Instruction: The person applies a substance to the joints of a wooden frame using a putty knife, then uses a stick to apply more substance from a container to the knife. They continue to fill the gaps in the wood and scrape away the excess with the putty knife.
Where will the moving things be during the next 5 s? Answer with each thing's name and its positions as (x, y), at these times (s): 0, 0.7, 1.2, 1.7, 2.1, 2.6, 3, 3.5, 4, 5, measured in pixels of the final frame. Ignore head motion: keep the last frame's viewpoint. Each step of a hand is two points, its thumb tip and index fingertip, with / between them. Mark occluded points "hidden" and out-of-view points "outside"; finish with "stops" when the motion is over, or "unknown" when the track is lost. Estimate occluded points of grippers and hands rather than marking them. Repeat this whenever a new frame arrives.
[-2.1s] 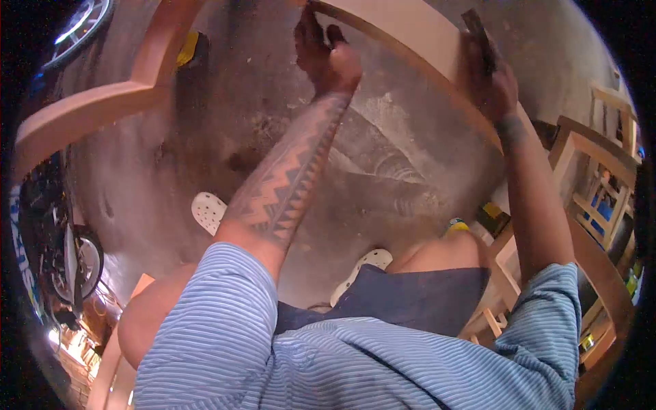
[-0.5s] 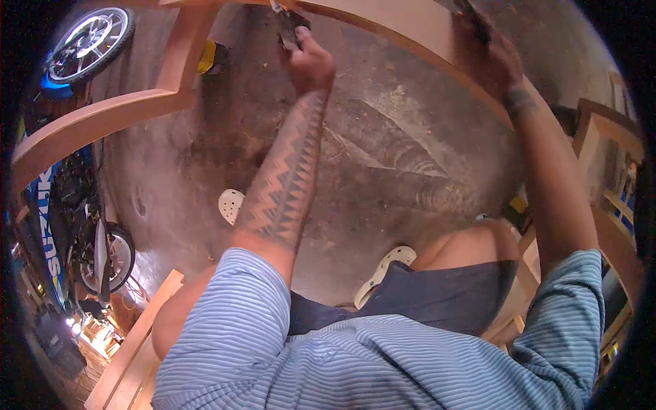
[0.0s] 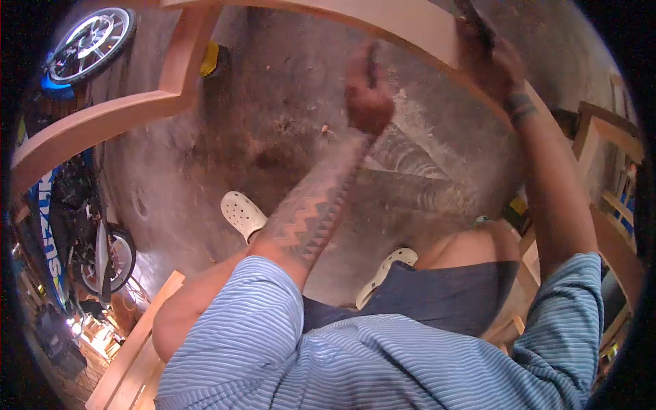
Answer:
dark putty knife with smeared blade: (371, 64) (385, 56) (488, 143) (370, 48) (325, 24) (352, 72) outside outside stops
dark blue-grey putty knife: (475, 23) (483, 43) (570, 135) (516, 116) (443, 89) (363, 124) (441, 121) (454, 96) (351, 42) (352, 55)
left hand: (368, 63)/(359, 45) (407, 71)/(377, 41) (489, 152)/(491, 121) (379, 65)/(373, 42) (326, 36)/(329, 22) (354, 69)/(361, 60) outside outside outside outside
right hand: (466, 25)/(467, 11) (485, 40)/(485, 13) (547, 104)/(552, 99) (519, 129)/(515, 106) (435, 83)/(433, 54) (373, 146)/(368, 113) (441, 125)/(444, 114) (453, 89)/(470, 91) (347, 39)/(375, 37) (350, 55)/(366, 44)

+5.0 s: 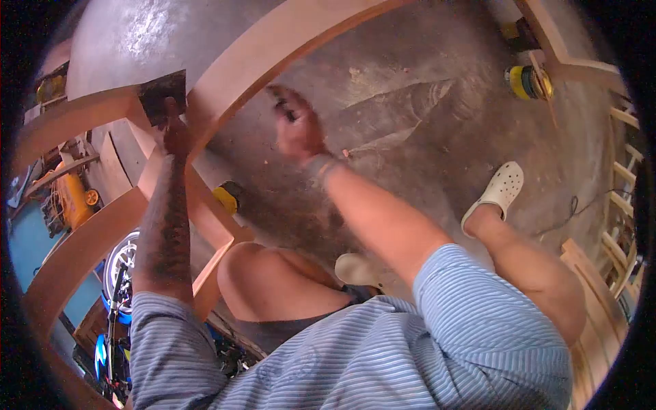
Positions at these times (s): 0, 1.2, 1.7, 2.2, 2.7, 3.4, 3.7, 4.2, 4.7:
dark blue-grey putty knife: (283, 105) (370, 46) (276, 105) (274, 101) (291, 85) (249, 114) (338, 63) (265, 106) (303, 75)
right hand: (281, 106)/(279, 89) (359, 53)/(364, 34) (280, 106)/(274, 85) (266, 109)/(269, 91) (279, 91)/(282, 78) (247, 118)/(251, 101) (319, 75)/(323, 58) (265, 108)/(259, 97) (295, 76)/(300, 56)

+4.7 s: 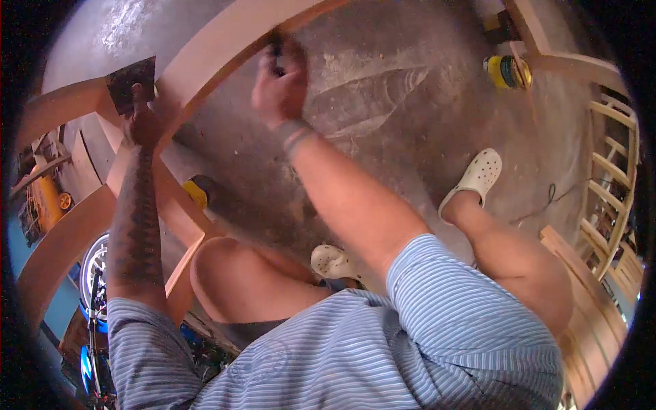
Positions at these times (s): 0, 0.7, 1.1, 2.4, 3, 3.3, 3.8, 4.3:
dark putty knife with smeared blade: (132, 84) (128, 88) (125, 90) (119, 88) (520, 168) (496, 135) (530, 192) (551, 243)
dark blue-grey putty knife: (277, 56) (317, 56) (520, 70) (493, 113) (558, 220) (551, 224) (528, 222) (537, 266)
yellow and green can of wood filler: (507, 72) (507, 72) (507, 72) (507, 72) (507, 72) (505, 121) (516, 138) (569, 234)
thin wooden stick: (521, 76) (521, 76) (521, 76) (521, 76) (521, 76) (505, 120) (524, 141) (576, 233)
round gold metal can lid: (520, 73) (520, 73) (520, 73) (520, 73) (520, 73) (513, 119) (525, 135) hidden
left hand: (156, 95)/(138, 83) (146, 106)/(136, 92) (145, 105)/(135, 95) (127, 91)/(116, 100) (519, 163)/(535, 150) (494, 130)/(506, 125) (506, 149)/(513, 142) (552, 249)/(551, 229)
right hand: (269, 57)/(276, 36) (317, 59)/(324, 23) (518, 61)/(518, 61) (501, 111)/(500, 97) (567, 219)/(562, 210) (558, 223)/(551, 221) (536, 224)/(528, 223) (544, 269)/(535, 267)

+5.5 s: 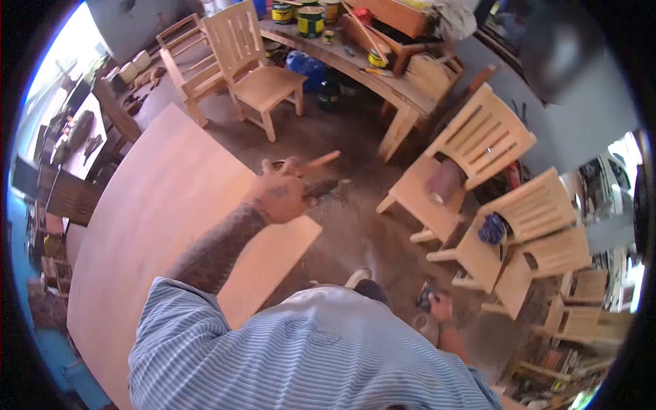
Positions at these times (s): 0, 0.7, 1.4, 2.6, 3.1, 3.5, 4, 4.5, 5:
dark putty knife with smeared blade: (322, 189) (203, 139) (152, 143) (123, 151) (117, 140) (116, 135) (139, 151) (139, 169) (144, 203)
dark blue-grey putty knife: (425, 297) (433, 173) (343, 97) (199, 79) (168, 95) (131, 133) (151, 163) (146, 177) (142, 204)
yellow and green can of wood filler: (285, 172) (209, 169) (165, 154) (133, 141) (123, 127) (116, 138) (144, 154) (144, 172) (149, 204)
thin wooden stick: (313, 164) (185, 139) (139, 143) (112, 145) (104, 130) (108, 141) (139, 160) (139, 177) (144, 210)
round gold metal can lid: (285, 166) hidden hidden hidden hidden hidden hidden hidden (150, 206)
left hand: (308, 207)/(299, 187) (208, 145)/(195, 157) (158, 144)/(150, 157) (127, 145)/(123, 161) (120, 132)/(118, 143) (119, 131)/(118, 140) (139, 146)/(144, 150) (139, 165)/(143, 169) (146, 200)/(143, 205)
right hand: (429, 298)/(432, 297) (432, 167)/(432, 168) (340, 92)/(344, 93) (196, 80)/(198, 81) (164, 97)/(166, 98) (127, 133)/(130, 134) (146, 167)/(149, 169) (144, 177)/(145, 181) (138, 205)/(142, 206)

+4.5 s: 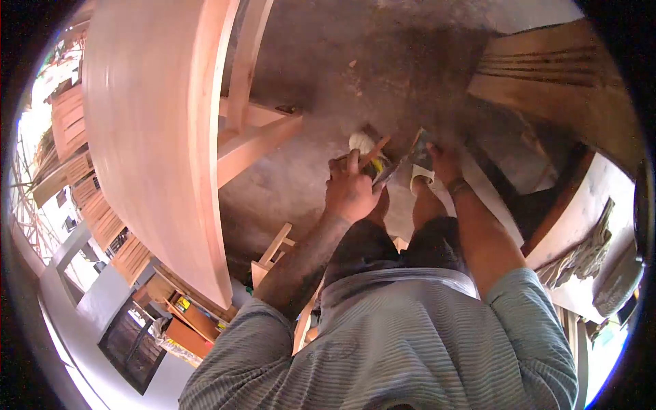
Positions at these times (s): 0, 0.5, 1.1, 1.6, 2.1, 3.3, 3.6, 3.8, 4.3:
dark putty knife with smeared blade: (386, 174) (378, 89) (377, 63) (371, 38) (315, 25) (321, 32) (310, 35) (325, 44) (342, 18)
dark blue-grey putty knife: (422, 151) (417, 75) (399, 23) (337, 17) (329, 5) (341, 17) (352, 24) (370, 37) (370, 34)
yellow and green can of wood filler: (371, 167) (359, 93) (354, 69) (347, 46) stops
thin wooden stick: (373, 153) (360, 73) (365, 53) (355, 34) (344, 36) stops
round gold metal can lid: hidden (354, 90) (352, 66) (345, 43) stops
left hand: (381, 187)/(365, 177) (374, 99)/(382, 84) (370, 71)/(371, 63) (367, 47)/(362, 42) (325, 31)/(321, 26) (330, 34)/(326, 28) (321, 40)/(318, 36) (331, 47)/(328, 45) (339, 21)/(343, 20)
right hand: (426, 150)/(431, 142) (434, 83)/(428, 84) (427, 40)/(433, 20) outside outside (343, 26)/(333, 19) (360, 36)/(356, 32) (372, 40)/(367, 34) (351, 28)/(351, 25)

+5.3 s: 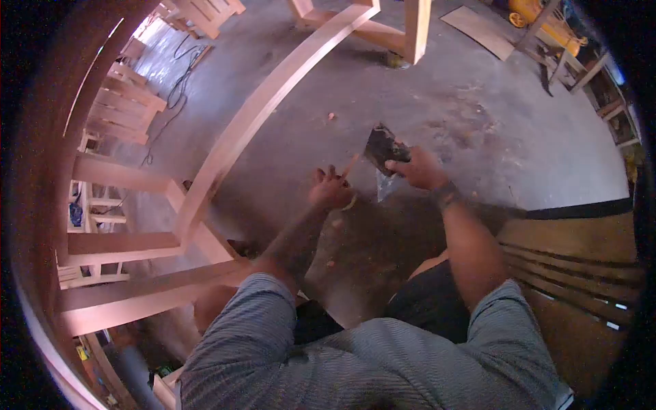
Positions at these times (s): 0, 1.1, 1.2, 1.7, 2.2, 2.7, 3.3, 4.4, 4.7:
dark putty knife with smeared blade: (385, 150) (364, 163) (345, 166) (318, 201) (314, 205) (203, 200) (224, 192) (341, 255) (344, 255)
dark blue-grey putty knife: (384, 186) (384, 186) (384, 186) (362, 178) (350, 173) (370, 186) (383, 191) hidden hidden
thin wooden stick: (348, 167) (207, 180) (207, 187) (207, 187) (207, 187) (205, 174) (229, 159) hidden hidden
round gold metal can lid: (338, 189) (205, 179) (207, 183) (207, 183) (207, 183) (205, 175) (229, 159) (344, 214) hidden
left hand: (345, 193)/(347, 180) (242, 167)/(241, 158) (298, 171)/(300, 162) (315, 202)/(314, 196) (305, 208)/(304, 206) (199, 181)/(196, 178) (229, 172)/(233, 160) (348, 235)/(345, 220) (352, 235)/(346, 231)
right hand: (388, 163)/(400, 158) (371, 180)/(381, 170) (350, 183)/(361, 175) (351, 186)/(344, 178) (356, 176)/(352, 165) (377, 172)/(369, 173) (347, 172)/(353, 173) (337, 192)/(338, 188) (333, 206)/(333, 198)

